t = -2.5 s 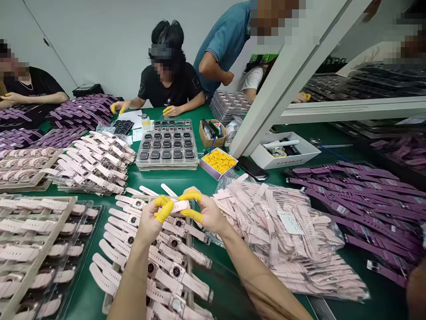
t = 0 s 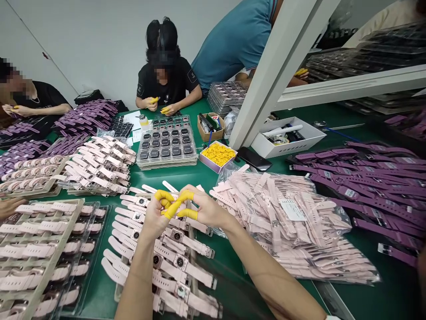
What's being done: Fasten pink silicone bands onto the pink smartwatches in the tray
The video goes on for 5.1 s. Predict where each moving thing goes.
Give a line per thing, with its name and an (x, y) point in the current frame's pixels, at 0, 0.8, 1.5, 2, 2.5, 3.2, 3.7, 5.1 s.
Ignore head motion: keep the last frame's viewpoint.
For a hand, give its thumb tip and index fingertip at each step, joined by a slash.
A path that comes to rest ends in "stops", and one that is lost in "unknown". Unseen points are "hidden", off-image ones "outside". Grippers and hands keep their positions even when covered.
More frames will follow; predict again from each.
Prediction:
pink smartwatch with silicone band: (175, 209) (155, 193) (157, 199) stops
pink smartwatch with silicone band: hidden hidden hidden (141, 203) (144, 205) (154, 209) (181, 193) (177, 201)
left hand: (181, 206)/(170, 201) (156, 187)/(159, 187) (165, 194)/(164, 197) (129, 201)/(135, 199) unknown
right hand: (178, 215)/(176, 207) (186, 198)/(182, 176) (187, 196)/(182, 180) (190, 194)/(184, 180) (179, 202)/(174, 187) (185, 221)/(175, 210) (184, 192)/(181, 193) (176, 205)/(171, 198)

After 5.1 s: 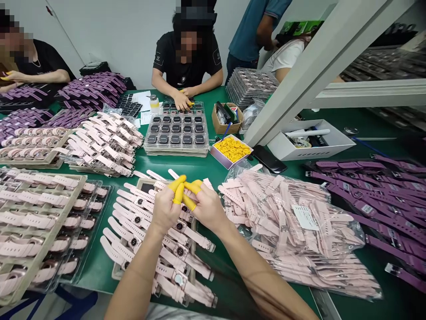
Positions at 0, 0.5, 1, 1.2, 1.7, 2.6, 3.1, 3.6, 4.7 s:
pink smartwatch with silicone band: (186, 191) (171, 192) (170, 192) (171, 190) (187, 190) (180, 191) (188, 195) (187, 194) (186, 201)
left hand: (181, 189)/(188, 179) (142, 175)/(148, 175) (152, 177)/(155, 172) (160, 181)/(165, 172) (182, 196)/(182, 176) (162, 186)/(170, 195) (181, 192)/(177, 201) (185, 192)/(181, 201) (184, 197)/(177, 191)
right hand: (183, 195)/(179, 186) (178, 202)/(177, 192) (177, 204)/(173, 200) (178, 203)/(173, 199) (192, 192)/(194, 181) (187, 198)/(183, 189) (191, 200)/(186, 188) (189, 201)/(185, 190) (191, 211)/(184, 197)

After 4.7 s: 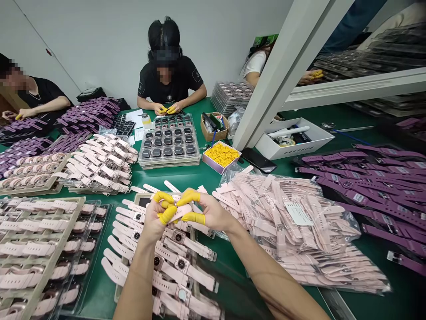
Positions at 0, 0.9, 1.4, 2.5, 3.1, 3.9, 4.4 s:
pink smartwatch with silicone band: (178, 212) (141, 197) hidden hidden (141, 202) stops
pink smartwatch with silicone band: hidden (181, 219) (186, 211) (192, 188) (189, 193) (187, 190) (185, 196)
left hand: (176, 208)/(170, 203) (143, 192)/(145, 195) (145, 196)/(149, 198) (184, 195)/(186, 183) (179, 199)/(185, 182) (179, 203)/(188, 195) (182, 199)/(187, 189)
right hand: (182, 221)/(176, 208) (201, 227)/(204, 226) (209, 208)/(199, 203) (199, 187)/(196, 180) (190, 191)/(185, 184) (187, 186)/(189, 184) (182, 198)/(179, 194)

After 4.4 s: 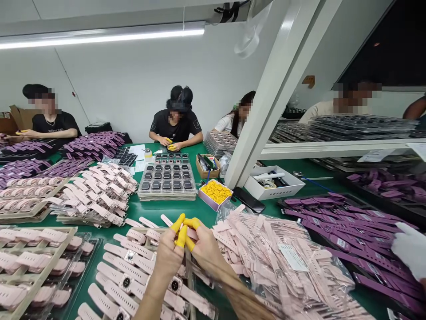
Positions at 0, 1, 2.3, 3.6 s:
pink smartwatch with silicone band: (186, 231) (169, 233) (181, 233) (187, 236)
left hand: (184, 234)/(187, 223) (153, 218)/(159, 215) (171, 229)/(169, 220) (185, 234)/(182, 241)
right hand: (183, 232)/(180, 228) (177, 247)/(176, 241) (185, 238)/(182, 231) (186, 242)/(181, 233)

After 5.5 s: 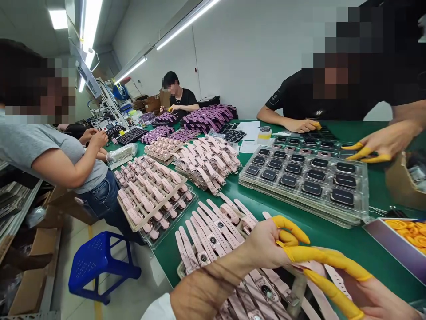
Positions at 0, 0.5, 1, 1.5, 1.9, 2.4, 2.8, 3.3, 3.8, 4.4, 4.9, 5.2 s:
pink smartwatch with silicone band: (308, 267) (315, 262) (315, 265) (310, 259) (303, 268) (287, 253) (287, 253) (283, 264) hidden hidden hidden hidden
pink smartwatch with silicone band: hidden hidden hidden hidden hidden hidden hidden (259, 252) (265, 249) (274, 219) (323, 247) (314, 241)
left hand: (336, 270)/(298, 242) (339, 272)/(297, 240) (331, 287)/(296, 246) (320, 251)/(300, 237) (285, 242)/(293, 239) (241, 230)/(243, 233) (234, 224)/(238, 231) (229, 228)/(231, 229) (219, 226)/(217, 221) (230, 178)/(226, 183) (292, 229)/(302, 226) (290, 238)/(306, 234)

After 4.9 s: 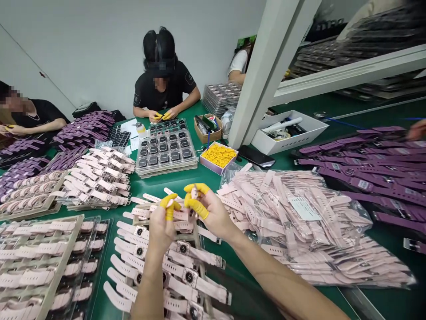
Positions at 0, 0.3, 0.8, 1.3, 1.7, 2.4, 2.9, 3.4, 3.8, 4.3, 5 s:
pink smartwatch with silicone band: (182, 204) (180, 202) (178, 204) (182, 208) (169, 211) (164, 217) (172, 212) (176, 209) (174, 212) (173, 212) (177, 209)
left hand: (170, 204)/(174, 196) (174, 209)/(179, 198) (174, 213)/(181, 207) (187, 216)/(188, 201) (152, 204)/(160, 199) (137, 206)/(150, 201) (170, 213)/(175, 198) (172, 213)/(171, 193) (163, 212)/(161, 193) (161, 211)/(162, 198) (165, 208)/(170, 215)
right hand: (188, 198)/(184, 190) (179, 205)/(174, 199) (176, 207)/(178, 203) (183, 208)/(177, 204) (180, 218)/(176, 213) (176, 228)/(171, 224) (178, 218)/(175, 217) (181, 209)/(182, 198) (179, 215)/(177, 208) (180, 218)/(175, 209) (182, 215)/(178, 205)

